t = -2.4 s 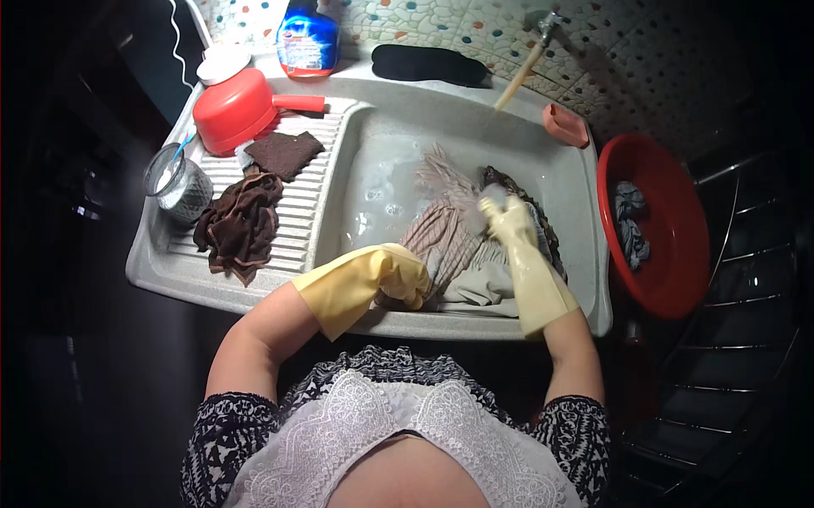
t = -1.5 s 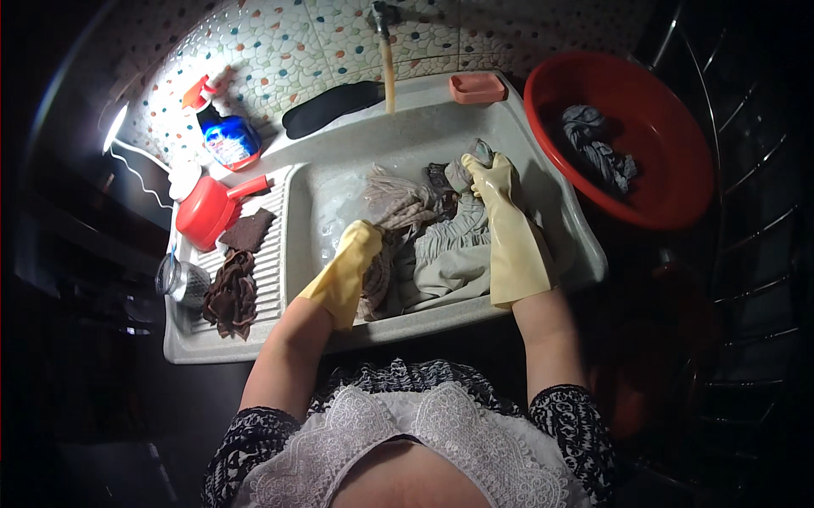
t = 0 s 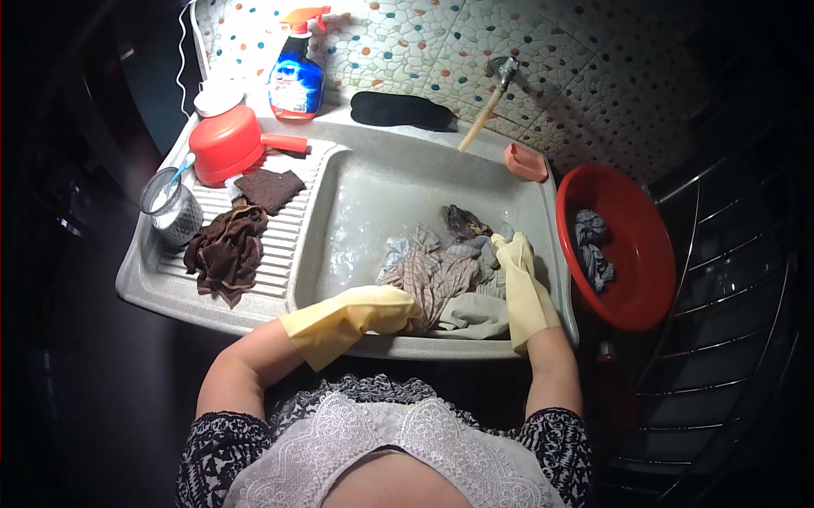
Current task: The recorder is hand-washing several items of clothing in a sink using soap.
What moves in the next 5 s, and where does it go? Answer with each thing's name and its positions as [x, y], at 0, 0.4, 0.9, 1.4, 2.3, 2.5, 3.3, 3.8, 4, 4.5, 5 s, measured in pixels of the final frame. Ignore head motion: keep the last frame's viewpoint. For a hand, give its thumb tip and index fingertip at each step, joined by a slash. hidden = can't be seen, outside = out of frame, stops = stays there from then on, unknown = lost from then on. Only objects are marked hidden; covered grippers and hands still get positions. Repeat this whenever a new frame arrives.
bar of soap: [490, 251] [476, 249] [444, 243] [425, 252] [477, 261] [477, 263] [434, 280] [486, 247] [422, 282] [416, 295] [488, 245]
pink checked garment with grey trim: [430, 278] [438, 273] [428, 278] [427, 289] [434, 291] [439, 290] [417, 289] [438, 288] [421, 304] [428, 279] [431, 282]
left hand: [402, 323]/[412, 320] [407, 326]/[411, 328] [399, 327]/[404, 329] [412, 327]/[406, 325] [398, 329]/[399, 328] [378, 329]/[374, 328] [395, 325]/[396, 325] [372, 322]/[374, 320] [390, 326]/[395, 324] [385, 330]/[387, 325] [386, 332]/[372, 317]
right hand: [495, 235]/[508, 243] [482, 233]/[498, 233] [451, 224]/[452, 234] [438, 234]/[431, 235] [474, 247]/[480, 253] [472, 256]/[481, 260] [426, 289]/[438, 270] [489, 231]/[499, 239] [426, 264]/[445, 261] [417, 285]/[434, 279] [504, 232]/[507, 239]

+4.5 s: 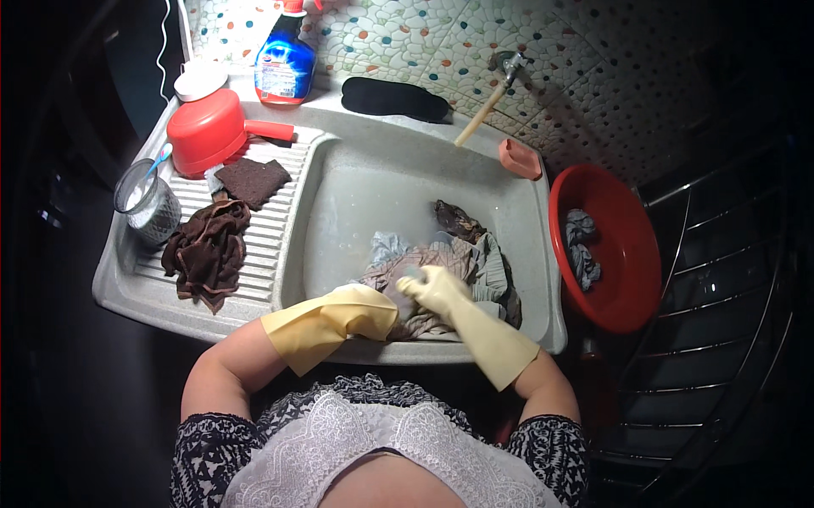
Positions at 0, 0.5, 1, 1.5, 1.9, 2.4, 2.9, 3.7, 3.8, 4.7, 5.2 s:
bar of soap: [403, 292] [481, 243] [523, 231] [522, 234] [411, 276] [436, 268] [460, 238] [469, 245] [450, 251] hidden hidden
pink checked garment with grey trim: [417, 277] [419, 279] [471, 249] [466, 269] [415, 295] [418, 284] [437, 279] [440, 280] [424, 278] [447, 249] [376, 180]
left hand: [373, 330]/[375, 325] [373, 331]/[358, 316] [453, 249]/[460, 250] [458, 256]/[460, 262] [399, 290]/[406, 295] [355, 329]/[363, 329] [379, 339]/[390, 342] [383, 322]/[378, 322] [374, 322]/[369, 321] [472, 222]/[466, 217] [403, 225]/[376, 190]
right hand: [405, 283]/[421, 275] [494, 228]/[496, 234] [530, 229]/[523, 235] [527, 232]/[517, 247] [408, 270]/[421, 261] [437, 253]/[450, 255] [462, 225]/[479, 228] [486, 234]/[498, 241] [453, 240]/[467, 246] [449, 227]/[464, 193] [411, 139]/[396, 136]

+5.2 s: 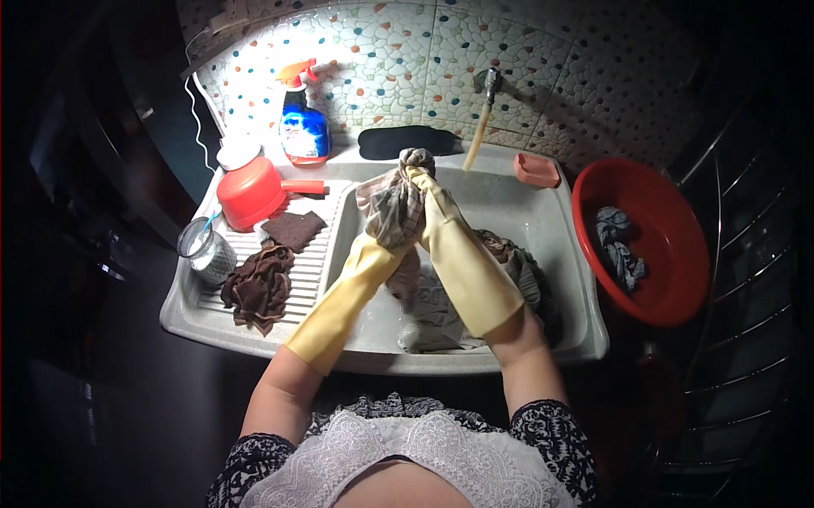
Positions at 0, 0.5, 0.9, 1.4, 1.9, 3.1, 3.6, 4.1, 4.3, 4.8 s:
pink checked garment with grey trim: [396, 213] [375, 261] [387, 267] [399, 278] [365, 293] [386, 281] [386, 287] [386, 294] [400, 313] [384, 290]
left hand: [424, 250]/[399, 223] [387, 291]/[357, 258] [391, 297]/[366, 260] [406, 271]/[398, 254] [347, 282]/[352, 269] [396, 275]/[377, 256] [413, 285]/[395, 256] [388, 275]/[380, 257] [386, 290]/[385, 262] [379, 255]/[373, 273]
right hand: [418, 172]/[408, 172] [367, 224]/[397, 213] [388, 249]/[394, 232] [393, 250]/[397, 251] [353, 306]/[361, 303] [366, 248]/[382, 239] [390, 255]/[399, 254] [382, 289]/[392, 295] [382, 274]/[393, 284] [388, 233]/[397, 225]

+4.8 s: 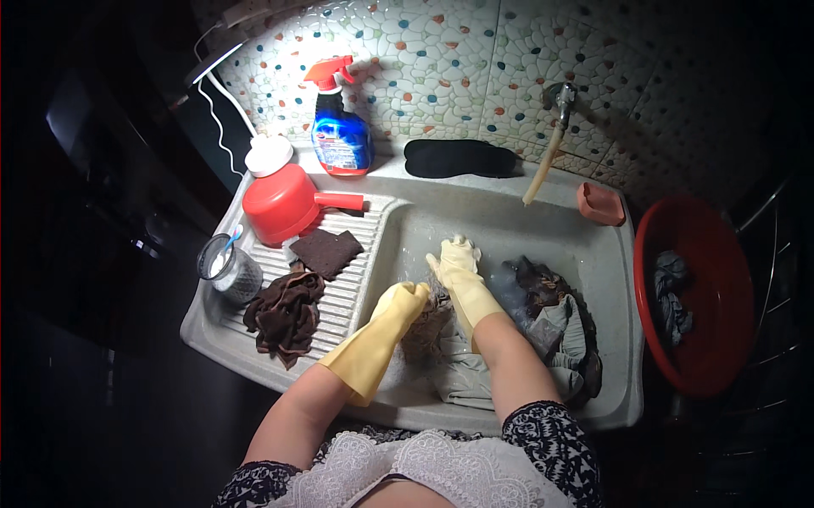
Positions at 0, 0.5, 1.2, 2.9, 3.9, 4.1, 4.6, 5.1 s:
pink checked garment with grey trim: [426, 317] [458, 275] [427, 282] [409, 319] [417, 325] [435, 307] [449, 299] [451, 267]
left hand: [425, 283]/[417, 299] [465, 230]/[482, 236] [413, 299]/[405, 282] [428, 310]/[430, 296] [430, 316]/[423, 298] [439, 310]/[434, 305] [430, 313]/[426, 315] [407, 254]/[414, 243]
right hand: [437, 254]/[447, 246] [463, 225]/[463, 228] [444, 268]/[471, 267] [414, 307]/[425, 300] [424, 318]/[434, 306] [424, 310]/[437, 309] [453, 251]/[458, 264] [527, 207]/[527, 217]

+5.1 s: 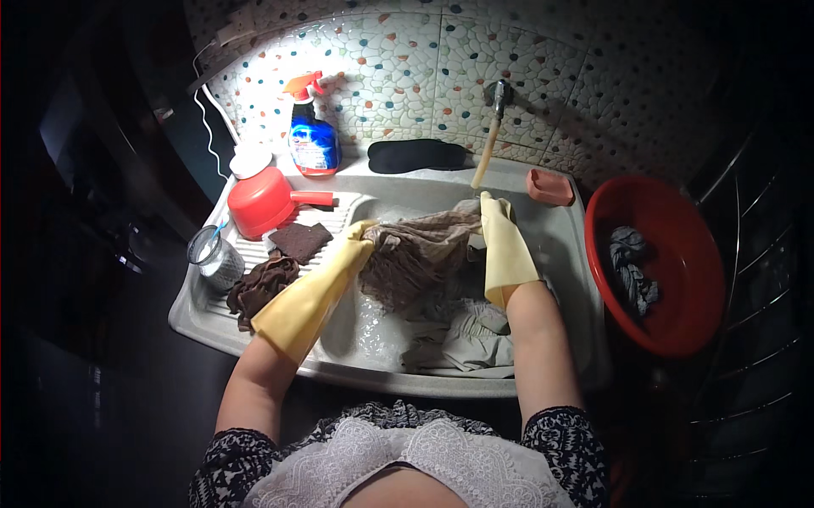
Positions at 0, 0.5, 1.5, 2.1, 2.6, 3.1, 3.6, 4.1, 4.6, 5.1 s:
pink checked garment with grey trim: [413, 254] [434, 259] [406, 216] [437, 251] [407, 215] [403, 250] [423, 308] [422, 305] [424, 311] [404, 307]
left hand: [372, 242]/[378, 232] [375, 256]/[377, 248] [362, 223]/[368, 224] [424, 281]/[392, 227] [395, 258]/[395, 262] [383, 254]/[391, 284] [403, 274]/[382, 282] [416, 246]/[414, 251] [431, 320]/[413, 320] [396, 262]/[393, 279]
right hand: [481, 198]/[483, 208] [388, 268]/[398, 240] [443, 137]/[447, 150] [447, 214]/[447, 214] [446, 151]/[429, 156] [437, 220]/[422, 217] [452, 253]/[450, 266] [451, 257]/[466, 275] [462, 280]/[469, 290] [452, 265]/[462, 265]

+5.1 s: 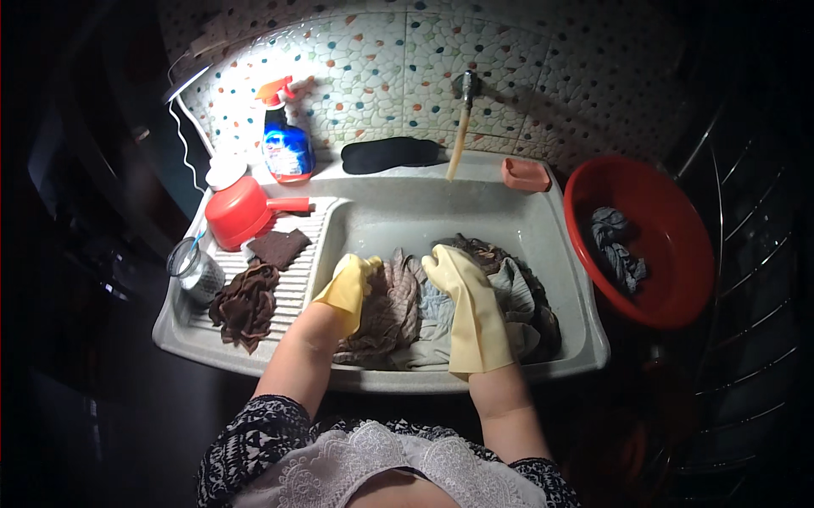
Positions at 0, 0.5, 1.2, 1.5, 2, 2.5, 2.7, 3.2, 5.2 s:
bar of soap: hidden hidden [486, 298] [486, 298] [486, 298] [486, 298] [486, 298] hidden [517, 267]
pink checked garment with grey trim: [388, 309] [385, 286] [391, 279] [391, 281] [407, 290] [399, 287] [387, 280] [449, 292] [374, 298]
left hand: [376, 263]/[374, 281] [408, 176]/[410, 181] [369, 231]/[378, 219] [374, 244]/[378, 233] [394, 249]/[396, 244] [361, 247]/[378, 249] [370, 201]/[386, 202] [415, 229]/[445, 248] [407, 283]/[404, 281]
right hand: [432, 258]/[442, 258] [444, 251]/[453, 254] [410, 251]/[409, 240] [408, 249]/[410, 255] [409, 246]/[403, 235] [438, 239]/[430, 237] [507, 263]/[505, 260] [492, 270]/[507, 281] [537, 229]/[541, 243]

